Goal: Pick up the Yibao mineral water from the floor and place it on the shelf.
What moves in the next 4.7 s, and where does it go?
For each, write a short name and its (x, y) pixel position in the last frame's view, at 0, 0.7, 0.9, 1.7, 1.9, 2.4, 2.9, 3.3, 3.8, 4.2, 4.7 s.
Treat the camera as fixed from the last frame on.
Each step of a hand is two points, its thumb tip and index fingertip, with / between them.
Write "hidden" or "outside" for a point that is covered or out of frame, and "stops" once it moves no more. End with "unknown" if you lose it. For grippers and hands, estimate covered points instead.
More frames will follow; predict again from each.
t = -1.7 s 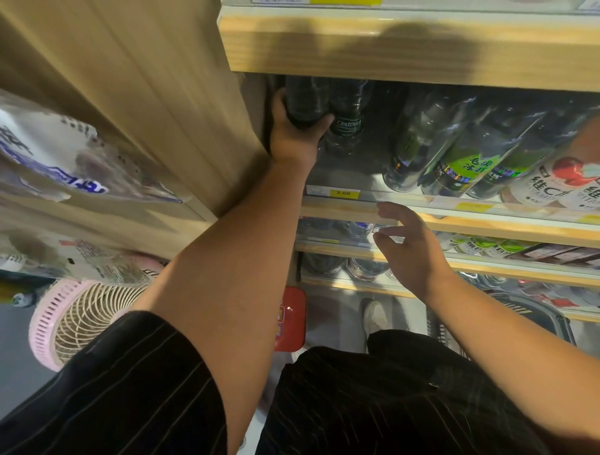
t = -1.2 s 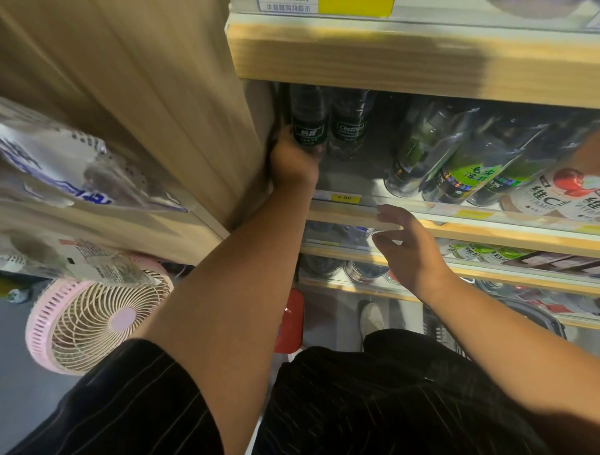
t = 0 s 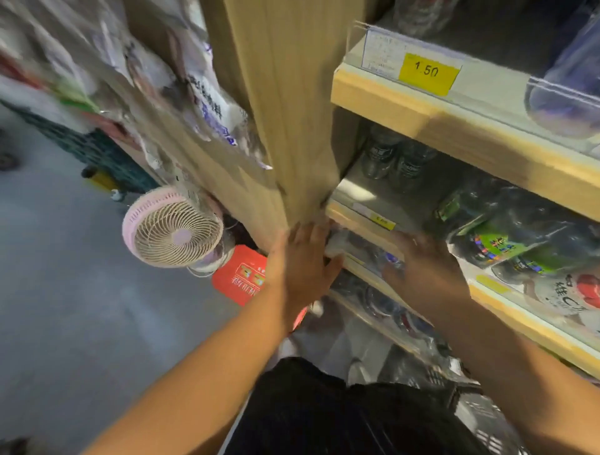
left hand: (334, 253)/(320, 236) outside outside unknown
right hand: (383, 261)/(395, 231) (244, 401)/(223, 362) outside outside outside unknown

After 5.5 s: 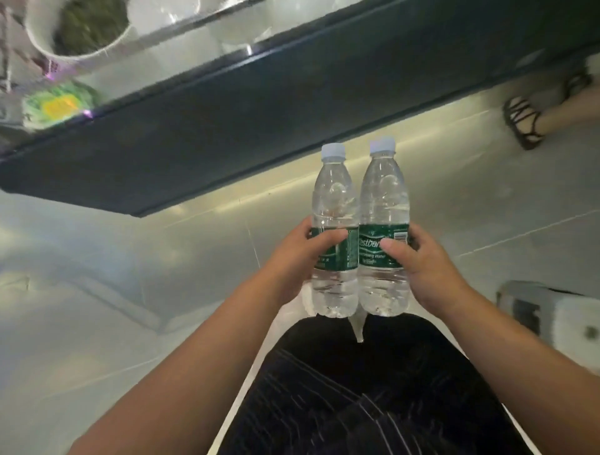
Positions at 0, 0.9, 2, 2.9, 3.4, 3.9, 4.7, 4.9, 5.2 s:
clear water bottle with green label: (335, 236) outside outside outside outside outside outside outside outside
clear water bottle with green label: (384, 233) outside hidden hidden hidden hidden outside outside outside
left hand: (352, 234)/(348, 223) outside unknown
right hand: (383, 245)/(384, 232) outside outside outside outside unknown

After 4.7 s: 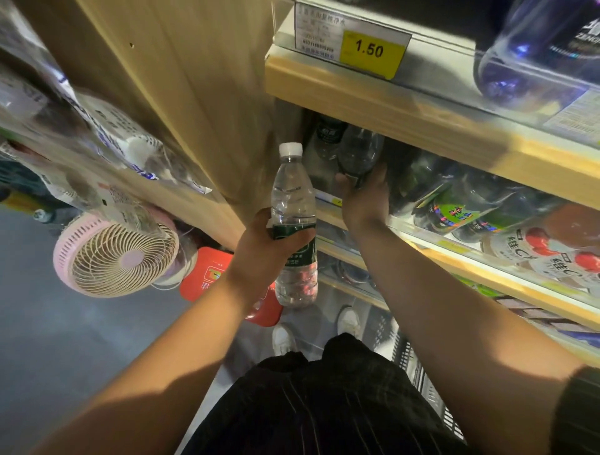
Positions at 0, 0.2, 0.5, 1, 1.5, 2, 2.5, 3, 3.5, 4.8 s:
clear water bottle with green label: (294, 230) (291, 232) (295, 235) (291, 229) (302, 205) (314, 177) (315, 153) (322, 139) (320, 148) (323, 141)
left hand: (309, 229)/(294, 212) (307, 231)/(293, 215) (309, 238)/(297, 219) (305, 231)/(293, 213) (321, 213)/(298, 192) (335, 192)/(300, 163) (336, 161)/(299, 130) (344, 143)/(304, 111) (340, 161)/(301, 130) (318, 160)/(307, 156)
right hand: (343, 175)/(371, 162) (348, 193)/(370, 181) (325, 208)/(343, 186) (325, 202)/(343, 175) (336, 208)/(352, 182) (352, 218)/(350, 197) (358, 228)/(359, 205) (362, 231)/(366, 209) (360, 231)/(365, 206) (349, 199)/(344, 171)

